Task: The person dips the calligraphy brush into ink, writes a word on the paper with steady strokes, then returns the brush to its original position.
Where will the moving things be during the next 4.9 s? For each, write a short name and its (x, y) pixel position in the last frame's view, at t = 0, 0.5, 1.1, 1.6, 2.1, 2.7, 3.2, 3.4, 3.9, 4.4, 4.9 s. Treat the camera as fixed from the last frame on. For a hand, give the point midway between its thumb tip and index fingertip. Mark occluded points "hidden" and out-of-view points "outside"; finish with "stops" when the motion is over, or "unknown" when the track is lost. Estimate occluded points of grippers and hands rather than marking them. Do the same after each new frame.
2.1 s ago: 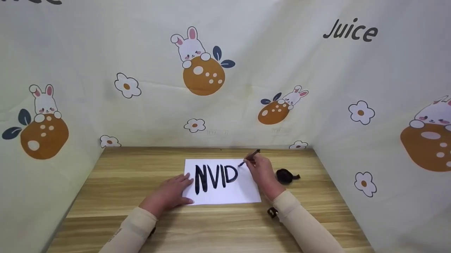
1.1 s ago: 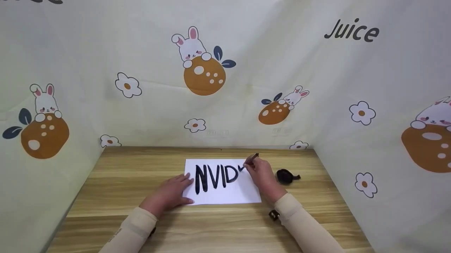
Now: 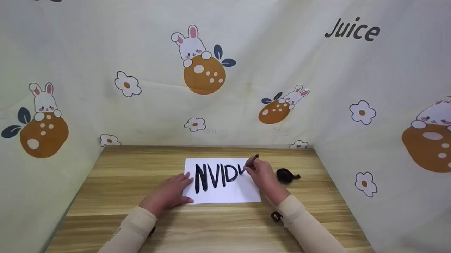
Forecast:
dark calligraphy brush: (249, 163) (250, 164) (250, 166) (250, 167) (251, 168) (251, 169) (251, 168) (254, 164) (260, 157) (258, 158) (255, 161)
right hand: (242, 170) (242, 171) (242, 173) (242, 175) (243, 176) (243, 177) (244, 176) (246, 172) (252, 164) stops

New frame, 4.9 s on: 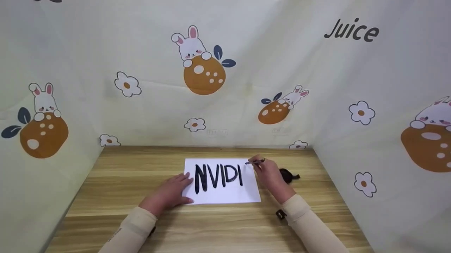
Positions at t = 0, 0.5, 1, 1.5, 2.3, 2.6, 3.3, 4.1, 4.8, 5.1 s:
dark calligraphy brush: (255, 162) (254, 164) (253, 165) (253, 168) (254, 170) (255, 171) (257, 170) (265, 162) stops
right hand: (249, 165) (248, 168) (246, 170) (246, 173) (245, 176) (245, 177) (246, 178) (254, 164) stops

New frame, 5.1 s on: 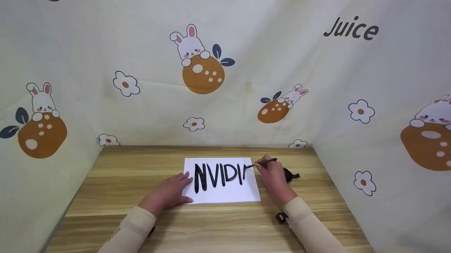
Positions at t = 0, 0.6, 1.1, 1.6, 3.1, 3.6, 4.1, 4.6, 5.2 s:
dark calligraphy brush: (261, 163) (263, 165) (266, 166) (266, 167) (264, 166) (262, 166) (262, 166) (265, 165) (271, 164)
right hand: (253, 166) (254, 168) (257, 170) (259, 172) (255, 169) (254, 169) (255, 170) (257, 169) (262, 168)

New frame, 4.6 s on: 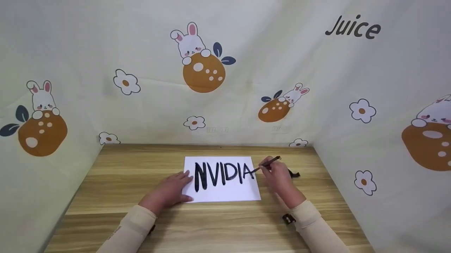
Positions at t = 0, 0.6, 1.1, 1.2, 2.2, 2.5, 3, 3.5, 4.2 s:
dark calligraphy brush: (266, 164) (271, 163) (273, 162) (274, 161) (290, 159) (294, 162) (295, 165) (294, 166) (292, 168)
right hand: (258, 168) (262, 167) (264, 165) (265, 164) (283, 160) (289, 164) (290, 164) (294, 166) (291, 169)

